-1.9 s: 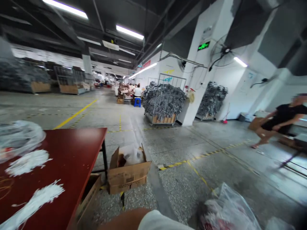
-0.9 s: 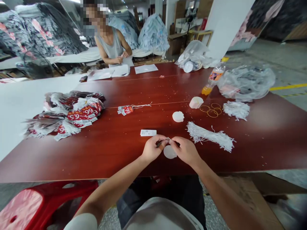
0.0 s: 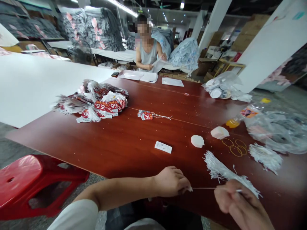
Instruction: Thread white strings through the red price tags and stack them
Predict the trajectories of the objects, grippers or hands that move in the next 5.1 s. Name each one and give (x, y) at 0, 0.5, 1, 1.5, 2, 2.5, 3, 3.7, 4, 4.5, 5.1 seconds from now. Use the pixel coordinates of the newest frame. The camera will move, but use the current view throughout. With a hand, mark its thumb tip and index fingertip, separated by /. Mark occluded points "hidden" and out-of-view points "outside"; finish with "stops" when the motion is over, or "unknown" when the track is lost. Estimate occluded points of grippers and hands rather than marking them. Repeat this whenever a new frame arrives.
red price tag with white back: (162, 137) (151, 117) hidden hidden hidden hidden hidden hidden hidden hidden hidden
white string: (205, 188) (162, 120) (164, 121) (164, 121) (164, 121) (164, 121) (164, 121) (164, 121) (164, 121) (164, 121) hidden
red price tag with white back: hidden hidden (200, 141) (203, 142) (199, 143) (189, 153) (184, 169) (185, 169) (186, 168) (186, 180) (151, 121)
white string: hidden hidden hidden (213, 161) (197, 158) (192, 160) (193, 165) (186, 161) (187, 161) (206, 173) (165, 122)
white barcode label: hidden hidden hidden hidden hidden hidden hidden (178, 152) (183, 154) (192, 176) hidden
left hand: (188, 191)/(189, 187) (151, 116)/(151, 111) (157, 115)/(157, 109) (205, 148)/(204, 143) (200, 144)/(199, 144) (187, 153)/(189, 152) (182, 168)/(181, 157) (182, 151)/(182, 151) (184, 155)/(187, 153) (192, 186)/(191, 178) (152, 116)/(154, 114)
right hand: (235, 189)/(231, 189) (170, 118)/(171, 116) (209, 159)/(208, 158) (214, 162)/(211, 163) (199, 158)/(198, 162) (192, 152)/(192, 159) (192, 156)/(191, 157) (188, 154)/(185, 157) (188, 153)/(187, 158) (220, 167)/(214, 169) (178, 123)/(177, 117)

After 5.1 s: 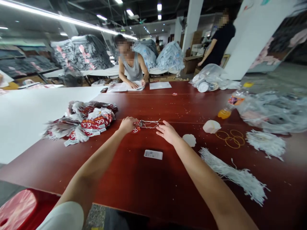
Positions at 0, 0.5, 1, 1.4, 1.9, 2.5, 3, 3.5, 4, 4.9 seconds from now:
red price tag with white back: (189, 140) (191, 140) (192, 139) (172, 154) (172, 156) (174, 166) (174, 170) (173, 168) (155, 148) (136, 127)
white string: hidden (206, 159) (188, 161) (178, 153) (180, 157) (177, 162) (177, 158) (180, 160) (184, 153) (153, 127)
white barcode label: hidden hidden hidden hidden hidden (160, 154) (169, 155) (176, 162) (176, 166) hidden
left hand: (138, 123)/(139, 121) (194, 147)/(194, 141) (189, 140)/(188, 141) (170, 153)/(172, 150) (170, 155)/(172, 153) (159, 156)/(160, 156) (171, 154)/(172, 152) (176, 163)/(177, 161) (170, 164)/(171, 163) (188, 144)/(187, 138)
right hand: (161, 125)/(161, 119) (204, 162)/(205, 164) (187, 161)/(193, 165) (178, 154)/(180, 161) (178, 153)/(179, 155) (174, 162)/(173, 164) (177, 156)/(177, 160) (180, 160)/(179, 161) (202, 142)/(201, 138) (198, 164)/(199, 162)

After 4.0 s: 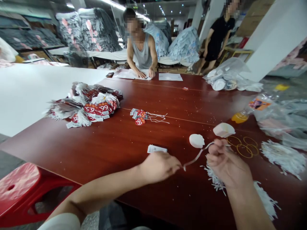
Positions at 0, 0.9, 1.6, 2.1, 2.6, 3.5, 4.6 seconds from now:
red price tag with white back: (160, 145) (141, 119) stops
white string: (197, 157) (160, 121) (160, 121) hidden hidden hidden hidden
red price tag with white back: (196, 140) (199, 141) (180, 141) (171, 151) (177, 152) (180, 168) (179, 168)
white string: hidden (205, 163) (201, 162) (187, 162) (184, 151) (190, 173) (185, 167)
white barcode label: hidden hidden hidden hidden hidden (161, 152) (175, 157)
left hand: (176, 164)/(176, 163) (196, 145)/(196, 139) (173, 138)/(172, 138) (173, 146)/(172, 147) (174, 152)/(175, 150) (161, 157)/(161, 150) (177, 159)/(178, 157)
right hand: (219, 147)/(218, 143) (204, 167)/(205, 165) (203, 163)/(203, 163) (187, 161)/(189, 163) (185, 153)/(186, 149) (181, 156)/(180, 156) (183, 157)/(181, 157)

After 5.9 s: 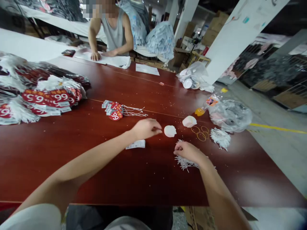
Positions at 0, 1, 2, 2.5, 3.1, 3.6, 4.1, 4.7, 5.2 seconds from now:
red price tag with white back: (170, 131) (158, 146) (162, 151) (150, 160) (150, 160) (150, 163) (151, 162) (129, 129) (116, 109)
white string: (177, 149) (166, 145) (172, 157) (161, 156) (157, 156) (155, 159) (160, 151) (169, 168) (129, 113)
white barcode label: hidden hidden hidden (136, 143) (143, 147) (143, 144) (149, 147) (159, 168) hidden
left hand: (159, 130)/(160, 129) (154, 145)/(157, 144) (156, 151)/(158, 153) unknown
right hand: (177, 152)/(178, 152) (165, 145)/(167, 145) (165, 148)/(163, 151) (160, 148)/(159, 150) (156, 154)/(155, 156) (151, 159)/(151, 160) (158, 148)/(157, 154) (186, 160)/(184, 163) (139, 111)/(139, 112)

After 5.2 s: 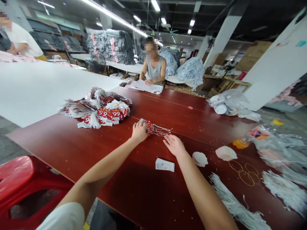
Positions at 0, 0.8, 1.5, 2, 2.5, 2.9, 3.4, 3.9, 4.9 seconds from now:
red price tag with white back: hidden (201, 159) (203, 160) (196, 161) (190, 166) (187, 175) (177, 184) (175, 183) (172, 187)
white string: hidden (211, 193) (195, 192) (195, 193) (194, 174) (191, 182) (190, 191) (185, 189) (181, 190)
left hand: (150, 130)/(150, 125) (171, 172)/(174, 161) (205, 169)/(208, 155) (201, 170)/(201, 162) (190, 165)/(191, 165) (186, 176)/(188, 174) (180, 191)/(178, 178) (167, 166)/(170, 163) (168, 161)/(168, 162)
right hand: (169, 133)/(170, 133) (211, 193)/(212, 195) (196, 195)/(196, 193) (194, 196)/(194, 196) (195, 179)/(192, 181) (192, 176)/(190, 183) (189, 182)/(188, 183) (184, 181)/(186, 186) (179, 187)/(179, 189)

